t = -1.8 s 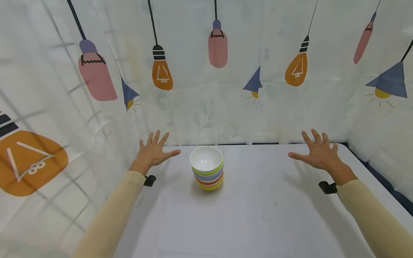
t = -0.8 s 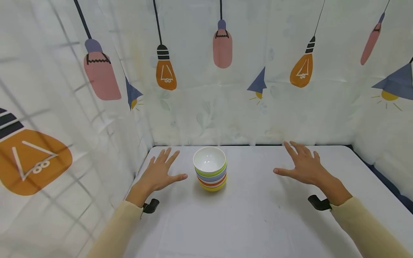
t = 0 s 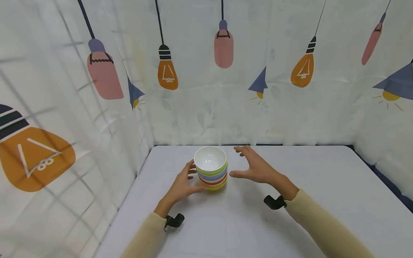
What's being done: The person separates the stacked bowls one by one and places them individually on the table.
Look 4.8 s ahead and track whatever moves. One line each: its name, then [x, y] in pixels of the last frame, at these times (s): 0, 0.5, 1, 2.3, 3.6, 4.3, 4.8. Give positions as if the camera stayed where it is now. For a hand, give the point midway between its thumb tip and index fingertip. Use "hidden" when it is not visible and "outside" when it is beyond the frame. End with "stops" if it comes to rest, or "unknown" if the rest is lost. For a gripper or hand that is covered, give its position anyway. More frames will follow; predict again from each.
white bowl: [210, 160] [210, 160] [209, 159] [245, 146] [284, 149] [295, 152] [297, 153]
left hand: [195, 175] [202, 177] [204, 180] stops
right hand: [226, 162] [207, 162] [205, 160] [241, 147] [283, 151] [294, 153] [298, 154]

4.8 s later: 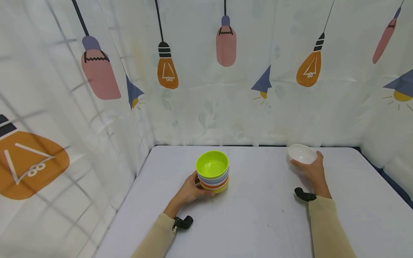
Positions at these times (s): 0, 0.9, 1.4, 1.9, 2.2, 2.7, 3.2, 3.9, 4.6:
right hand: [302, 156] [304, 155] [290, 140] [243, 147] [221, 161] [213, 166] [209, 165] stops

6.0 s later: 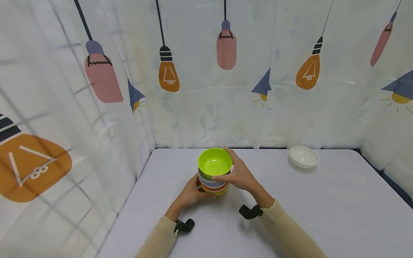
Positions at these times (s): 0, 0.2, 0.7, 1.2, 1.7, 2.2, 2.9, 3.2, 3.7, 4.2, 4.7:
lime green bowl: [215, 163] [216, 162] [226, 154] [237, 147] [249, 144] [258, 144] [266, 147] [267, 151] [268, 155] stops
right hand: [211, 163] [212, 162] [221, 155] [232, 149] [246, 145] [256, 144] [262, 147] [264, 151] [266, 156] stops

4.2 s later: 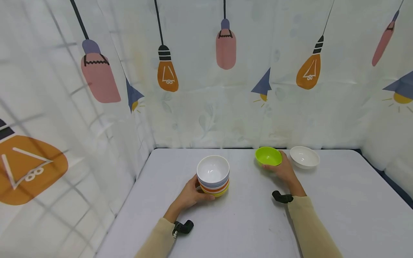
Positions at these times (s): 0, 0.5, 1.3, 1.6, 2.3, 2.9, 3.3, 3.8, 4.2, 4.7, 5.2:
right hand: [266, 159] [267, 158] [267, 158] [267, 158] [268, 158] [269, 158] [270, 158] [272, 158] [275, 155] [268, 145] [235, 159]

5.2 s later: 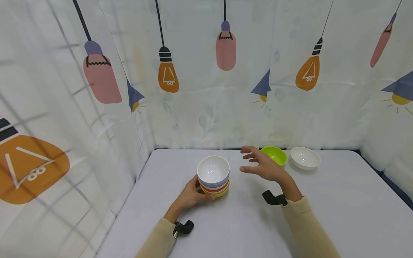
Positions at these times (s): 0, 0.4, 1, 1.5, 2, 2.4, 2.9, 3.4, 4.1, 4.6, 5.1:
white bowl: [214, 170] [214, 170] [213, 169] [213, 170] [213, 168] [217, 164] [221, 161] [226, 155] [237, 151] [242, 155] [243, 158]
right hand: [235, 159] [219, 170] [211, 172] [208, 172] [209, 170] [212, 164] [217, 162] [222, 156] [233, 152] [237, 156] [239, 160]

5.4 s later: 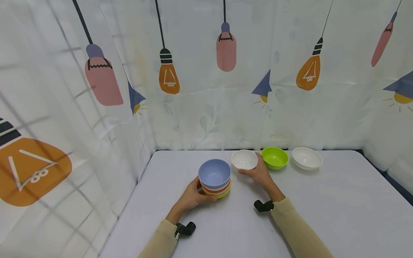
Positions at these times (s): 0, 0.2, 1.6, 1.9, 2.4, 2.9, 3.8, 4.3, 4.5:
right hand: [241, 162] [241, 163] [242, 160] [241, 160] [243, 161] [249, 158] [216, 174] [211, 174] [211, 173]

